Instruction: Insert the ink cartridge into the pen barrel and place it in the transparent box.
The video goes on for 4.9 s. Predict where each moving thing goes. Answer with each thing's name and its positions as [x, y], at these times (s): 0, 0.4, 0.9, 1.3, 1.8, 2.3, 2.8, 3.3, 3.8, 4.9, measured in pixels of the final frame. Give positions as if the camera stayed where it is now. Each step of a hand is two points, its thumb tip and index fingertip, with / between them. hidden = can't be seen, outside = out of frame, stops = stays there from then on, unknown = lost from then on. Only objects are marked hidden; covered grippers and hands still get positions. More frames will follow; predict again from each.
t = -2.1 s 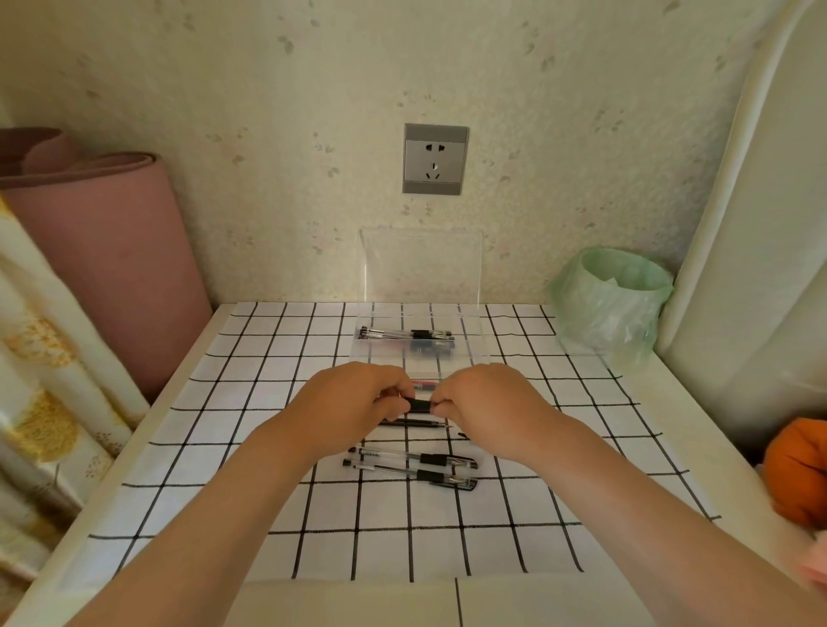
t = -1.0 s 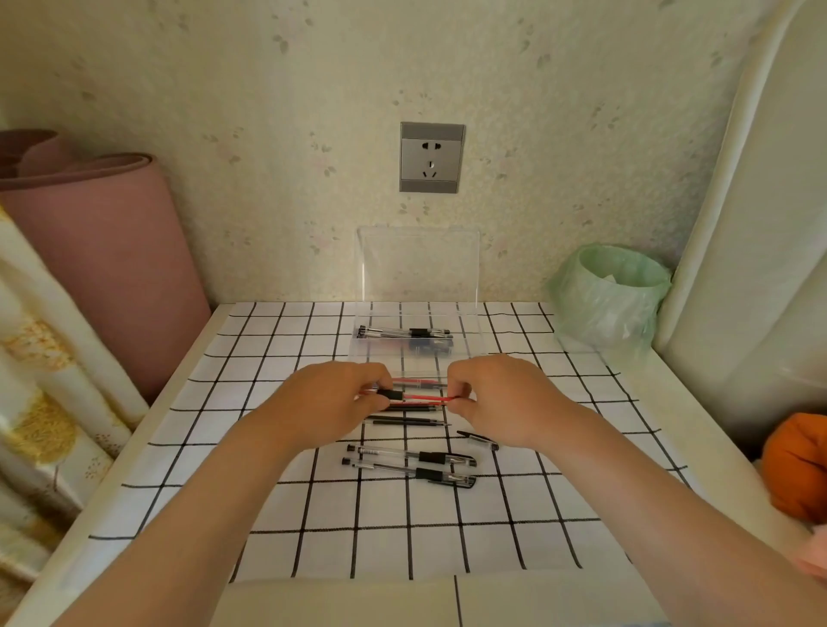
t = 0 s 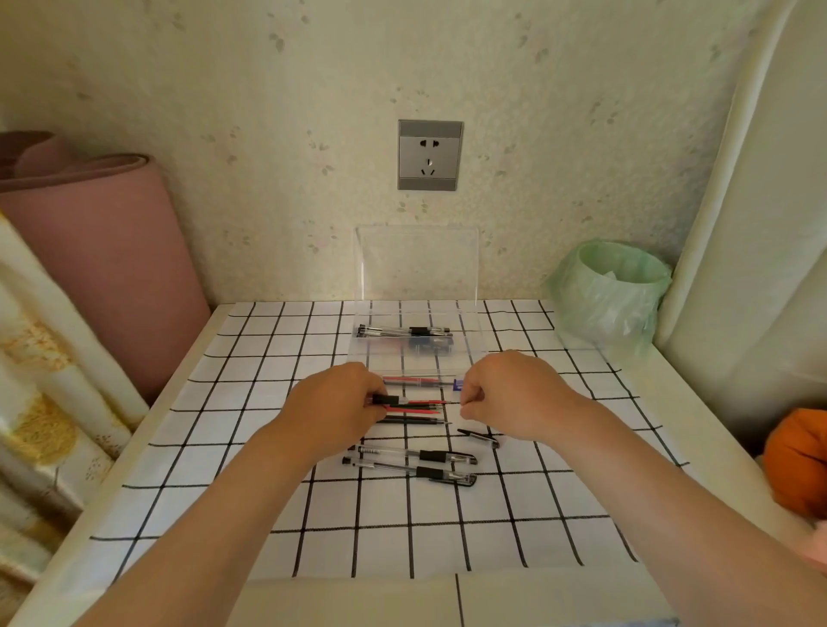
clear pen barrel with black grip: [380, 399] [388, 415] [380, 403] [361, 385] [355, 387] [358, 387] [362, 387] [370, 372] [369, 380] [371, 381]
red ink cartridge: [412, 411] [400, 427] stops
red ink cartridge: [411, 379] [411, 379] [411, 379] [411, 379] [411, 379] [381, 341] [417, 384] [424, 371] [409, 380] [393, 379]
left hand: [390, 400]/[393, 394] [395, 420]/[398, 415] [379, 418]/[388, 405] [371, 395]/[373, 383] [363, 389]/[365, 381] [364, 388]/[369, 385] [378, 386]/[384, 390] [375, 368]/[394, 382] [385, 380]/[411, 371] [385, 380]/[407, 372]
right hand: [462, 405]/[462, 406] [467, 413]/[462, 409] [456, 414]/[452, 405] [425, 353]/[421, 358] [421, 360]/[418, 370] [416, 346]/[409, 346] [457, 378]/[442, 377] [467, 362]/[450, 364] [433, 380]/[422, 370] [467, 413]/[460, 413]

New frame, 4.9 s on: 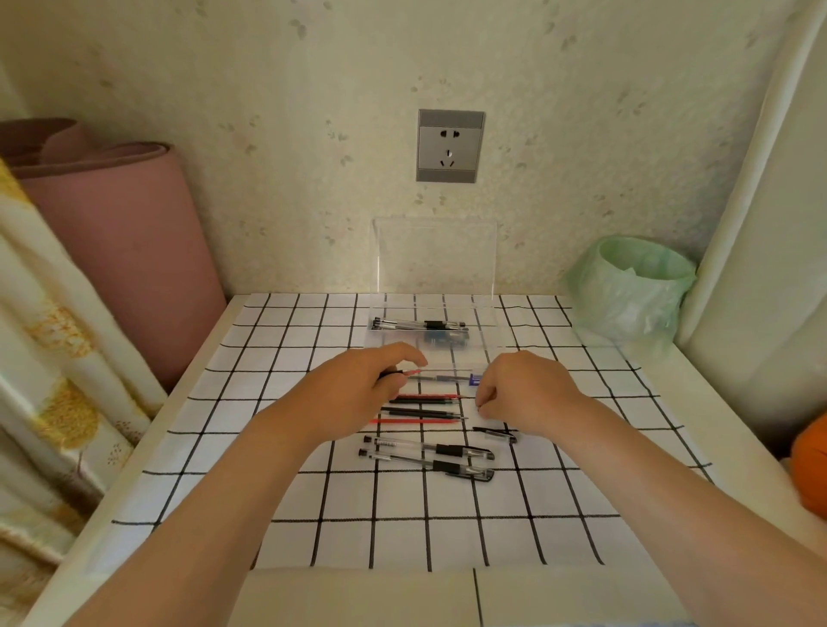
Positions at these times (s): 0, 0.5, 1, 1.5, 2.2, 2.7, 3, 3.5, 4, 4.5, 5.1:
clear pen barrel with black grip: [389, 374] [395, 379] [398, 379] [402, 384] [404, 393] [402, 393] [403, 394] [403, 393] [408, 388] [405, 395] [412, 394]
clear pen cap with black clip: [495, 433] [495, 433] [495, 433] [495, 433] [495, 433] [495, 433] [495, 433] [495, 433] [495, 433] [495, 433] [463, 390]
small silver pen tip: hidden [440, 380] [435, 382] [428, 385] [426, 395] [426, 395] [429, 396] [426, 397] [430, 390] [426, 397] [434, 397]
left hand: [403, 372]/[425, 365] [410, 383]/[426, 383] [413, 382]/[429, 384] [419, 385]/[430, 382] [419, 397]/[422, 407] [421, 396]/[426, 410] [422, 399]/[425, 411] [420, 400]/[423, 410] [422, 395]/[431, 392] [411, 391]/[422, 395] [418, 394]/[431, 395]
right hand: [484, 408]/[477, 408] [444, 390]/[439, 380] [435, 389]/[431, 380] [430, 390]/[428, 381] [425, 388]/[426, 395] [422, 394]/[427, 401] [428, 402]/[433, 395] [426, 392]/[430, 399] [431, 390]/[430, 389] [486, 438]/[485, 419] [461, 395]/[446, 395]

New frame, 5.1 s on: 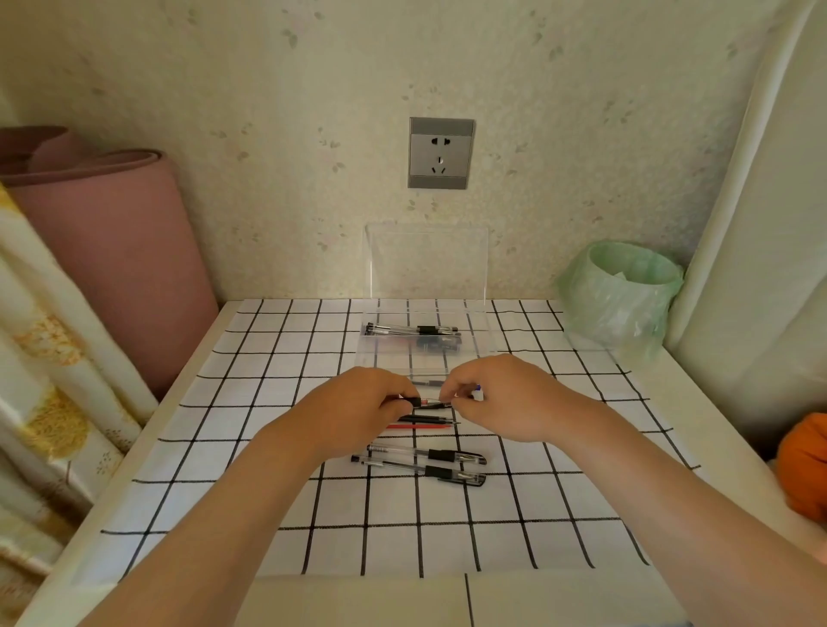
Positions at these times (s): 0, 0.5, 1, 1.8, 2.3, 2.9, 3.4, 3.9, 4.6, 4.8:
clear pen barrel with black grip: [404, 399] [402, 398] [403, 395] [415, 333] [409, 328] stops
clear pen barrel with black grip: [421, 452] [421, 452] [421, 452] [421, 452] [421, 452] [421, 452] [431, 445] [427, 419] [409, 390] [396, 399]
clear pen cap with black clip: [455, 394] [445, 394] [440, 392] [463, 334] [454, 332] [446, 331] stops
clear pen cap with black clip: [469, 458] [469, 458] [469, 458] [469, 458] [469, 458] [469, 458] hidden hidden hidden [450, 400]
left hand: [410, 399]/[424, 400] [408, 397]/[420, 404] [407, 398]/[415, 409] [364, 372]/[362, 321] [376, 387]/[367, 349] [398, 388]/[405, 367] [422, 445]/[428, 437] [434, 423]/[429, 425] [405, 392]/[408, 396] [389, 396]/[393, 395]
right hand: [453, 400]/[438, 399] [448, 397]/[433, 395] [424, 399]/[415, 393] [453, 335]/[444, 340] [435, 317]/[426, 319] [433, 379]/[419, 382] [460, 442]/[449, 444] [434, 424]/[448, 442] [414, 393]/[419, 394] [454, 406]/[438, 398]

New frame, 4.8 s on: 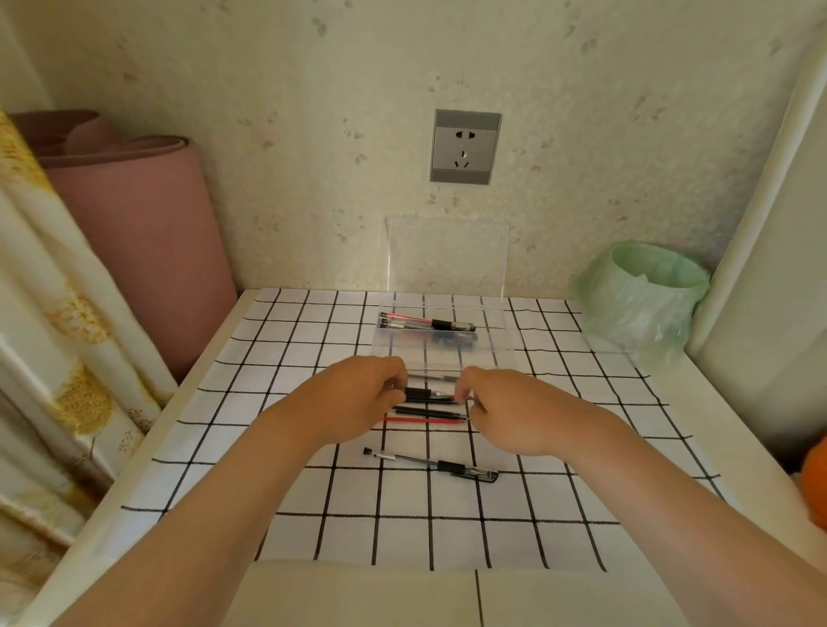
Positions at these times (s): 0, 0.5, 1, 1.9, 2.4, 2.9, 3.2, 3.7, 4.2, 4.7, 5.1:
clear pen barrel with black grip: [411, 393] [420, 401] [426, 400] [439, 399] [439, 400] [436, 397] [411, 390] [414, 391] [376, 367] [408, 392] [409, 399]
clear pen cap with black clip: [467, 396] [490, 435] stops
small silver pen tip: [439, 396] [450, 405] [456, 403] [457, 399] [456, 400] [454, 397] hidden hidden hidden hidden hidden
black ink cartridge: hidden hidden hidden hidden hidden hidden [444, 391] [449, 394] [432, 401] [441, 412] [436, 419]
left hand: [404, 389]/[408, 388] [418, 403]/[421, 398] [427, 406]/[433, 393] [436, 396]/[429, 405] [433, 392]/[426, 410] [431, 391]/[423, 407] [416, 395]/[420, 396] [419, 395]/[422, 394] [379, 368]/[384, 363] [411, 398]/[413, 397] [411, 411]/[413, 410]
right hand: [469, 403]/[453, 394] [485, 443]/[460, 414] [453, 403]/[456, 414] [452, 402]/[453, 397] [451, 404]/[455, 396] [458, 397]/[458, 392] [471, 391]/[462, 387] [463, 393]/[457, 393] [485, 402]/[479, 404] [487, 396]/[485, 401] [474, 413]/[470, 402]

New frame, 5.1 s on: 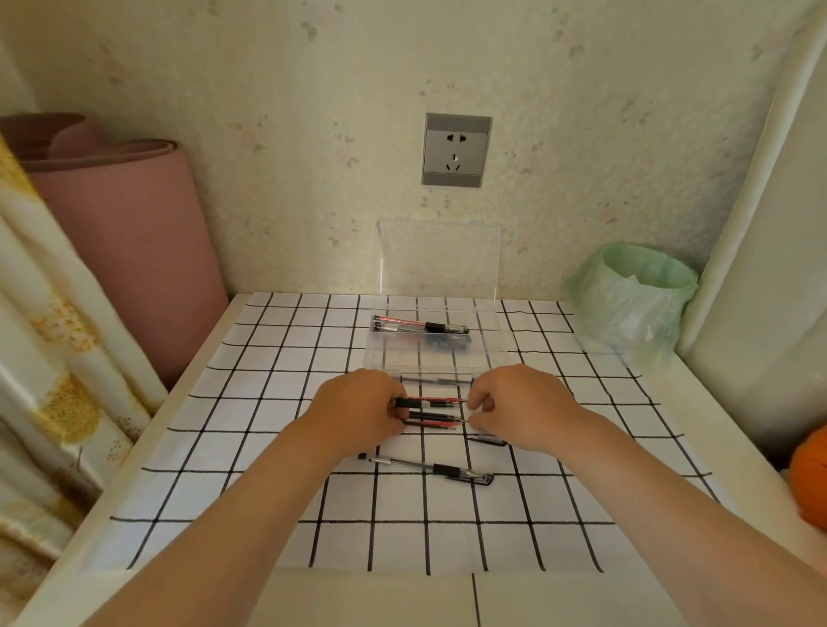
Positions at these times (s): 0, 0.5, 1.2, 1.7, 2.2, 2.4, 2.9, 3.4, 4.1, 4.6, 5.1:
clear pen barrel with black grip: [403, 402] [397, 394] [393, 390] [384, 379] [384, 376] [385, 381] [405, 390] [396, 388] [403, 394] [408, 397] [410, 385]
small silver pen tip: hidden [477, 428] [477, 428] [477, 428] [477, 428] [477, 428] [477, 428] [477, 428] [438, 390] [427, 393] [431, 389]
clear ink cartridge with dark end: [441, 381] [441, 381] [439, 369] [424, 348] [440, 379] [439, 383] [436, 388] [423, 387] hidden hidden hidden
left hand: [405, 415]/[407, 413] [391, 409]/[399, 398] [404, 387]/[402, 374] [384, 377]/[394, 376] [383, 376]/[408, 377] [387, 380]/[412, 378] [415, 390]/[436, 376] [401, 387]/[426, 382] [410, 394]/[434, 389] [418, 400]/[427, 398] [423, 392]/[430, 391]
right hand: [468, 416]/[464, 405] [454, 362]/[448, 364] [461, 354]/[460, 364] [460, 356]/[444, 350] [481, 376]/[466, 374] [481, 376]/[464, 376] [444, 396]/[425, 361] [480, 420]/[464, 421] [442, 396]/[438, 391] [430, 399]/[424, 392] [430, 384]/[430, 391]

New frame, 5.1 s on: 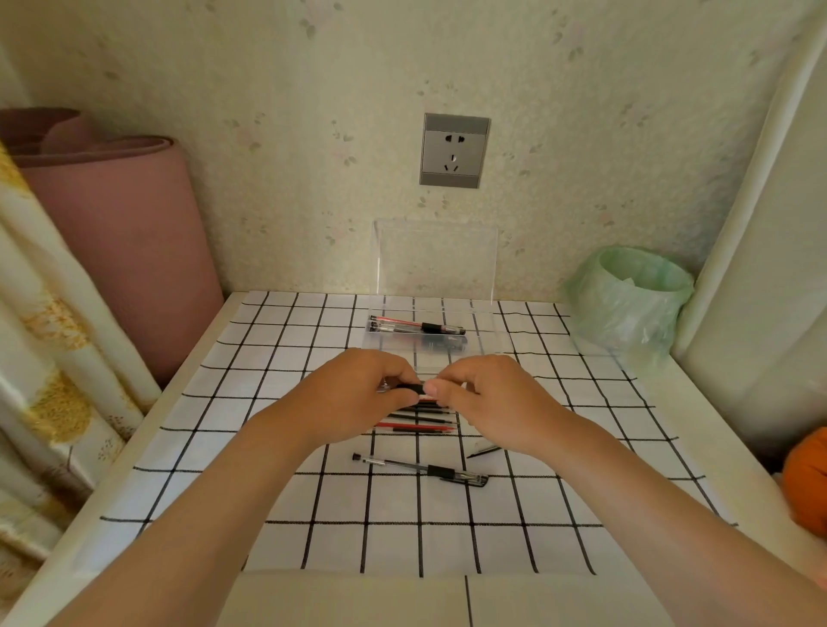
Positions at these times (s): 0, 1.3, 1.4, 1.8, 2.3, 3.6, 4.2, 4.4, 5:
clear pen barrel with black grip: [406, 387] [409, 389] [409, 389] [407, 391] [408, 398] [419, 391] [402, 384] [401, 385] [429, 312]
clear pen cap with black clip: [483, 450] [483, 450] [483, 450] [483, 450] [483, 450] [454, 386] [447, 391] [445, 392] hidden
left hand: [419, 393]/[426, 393] [421, 396]/[430, 394] [421, 396]/[430, 393] [417, 392]/[432, 398] [412, 398]/[422, 392] [415, 393]/[426, 392] [402, 391]/[419, 378] [403, 391]/[421, 381] [383, 388]/[390, 340]
right hand: [426, 385]/[426, 393] [430, 396]/[434, 394] [431, 394]/[433, 395] [435, 393]/[432, 396] [477, 448]/[467, 434] [440, 387]/[429, 384] [426, 382]/[417, 397] [425, 389]/[415, 404] [460, 307]/[450, 310]

